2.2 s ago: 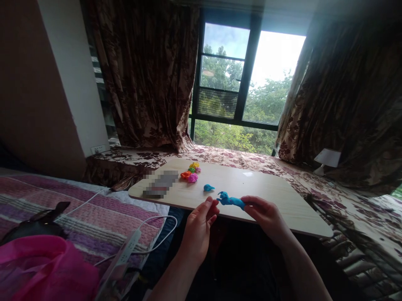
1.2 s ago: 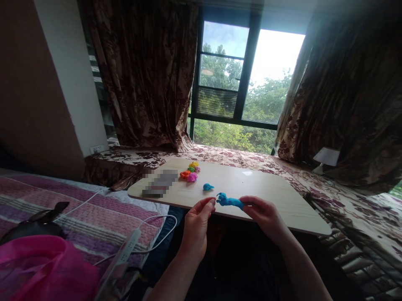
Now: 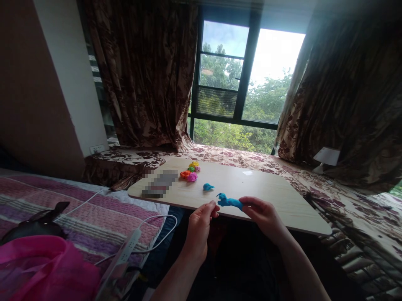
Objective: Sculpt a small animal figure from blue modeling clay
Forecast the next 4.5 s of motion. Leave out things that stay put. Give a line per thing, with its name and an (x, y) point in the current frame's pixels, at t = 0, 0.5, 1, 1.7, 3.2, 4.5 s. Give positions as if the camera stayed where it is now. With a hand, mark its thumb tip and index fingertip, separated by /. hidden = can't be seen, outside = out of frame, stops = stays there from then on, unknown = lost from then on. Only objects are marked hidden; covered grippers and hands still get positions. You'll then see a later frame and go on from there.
elongated blue clay animal figure: (230, 202) (229, 206) (229, 206) (232, 204) (247, 211) (257, 210)
left hand: (215, 202)/(219, 207) (215, 202)/(219, 214) (217, 202)/(219, 214) (223, 209)/(223, 204) (239, 216)/(248, 204) (248, 216)/(259, 198)
right hand: (243, 208)/(239, 202) (242, 210)/(238, 204) (242, 211)/(237, 205) (244, 209)/(240, 203) (260, 216)/(253, 203) (272, 215)/(262, 202)

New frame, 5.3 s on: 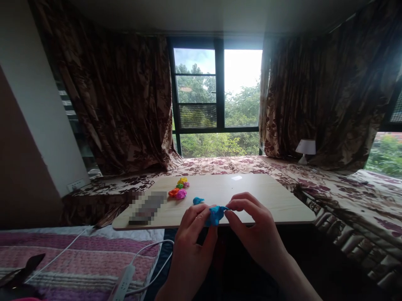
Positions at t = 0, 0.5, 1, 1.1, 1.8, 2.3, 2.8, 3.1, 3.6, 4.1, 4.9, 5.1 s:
elongated blue clay animal figure: (216, 215) (212, 214) (208, 211) (209, 207) (210, 209) (207, 212) (229, 196) (229, 200) (229, 201) stops
left hand: (214, 224)/(217, 210) (213, 223)/(215, 210) (215, 218)/(215, 207) (213, 218)/(212, 206) (209, 214)/(209, 205) (208, 215)/(210, 211) (232, 242)/(233, 241) (231, 244)/(232, 245) (231, 245)/(233, 246) (228, 246)/(233, 248) stops
right hand: (230, 213)/(227, 212) (235, 216)/(230, 203) (224, 225)/(218, 209) (224, 222)/(219, 209) (224, 220)/(219, 210) (221, 221)/(215, 213) (233, 196)/(232, 193) (233, 201)/(232, 197) stops

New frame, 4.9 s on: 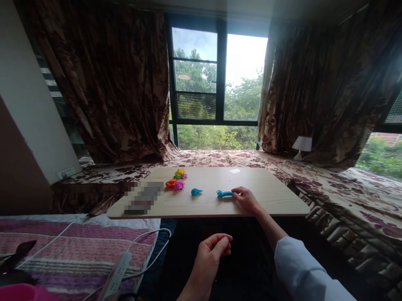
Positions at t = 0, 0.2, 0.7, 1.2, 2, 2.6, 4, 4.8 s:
blue clay lump: (196, 192) (196, 192) (196, 192) (196, 192) (196, 192) (211, 200) (211, 205) (201, 194)
left hand: (229, 237)/(234, 239) (229, 237)/(234, 238) (229, 238)/(234, 240) (230, 237)/(233, 239) (216, 217)/(218, 215) (207, 196)/(208, 196) (208, 203)/(208, 202) (202, 186)/(203, 185)

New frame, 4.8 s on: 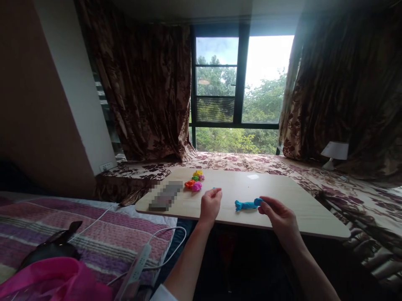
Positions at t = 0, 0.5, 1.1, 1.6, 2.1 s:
blue clay lump: (221, 198) (215, 191) stops
left hand: (222, 191)/(223, 189) (238, 206)/(240, 204) (236, 207)/(236, 205) (236, 207)/(239, 206) (224, 203)/(226, 204)
right hand: (262, 203)/(260, 198) (245, 212)/(241, 204) (246, 207)/(240, 199) (243, 209)/(237, 207) (253, 207)/(245, 202)

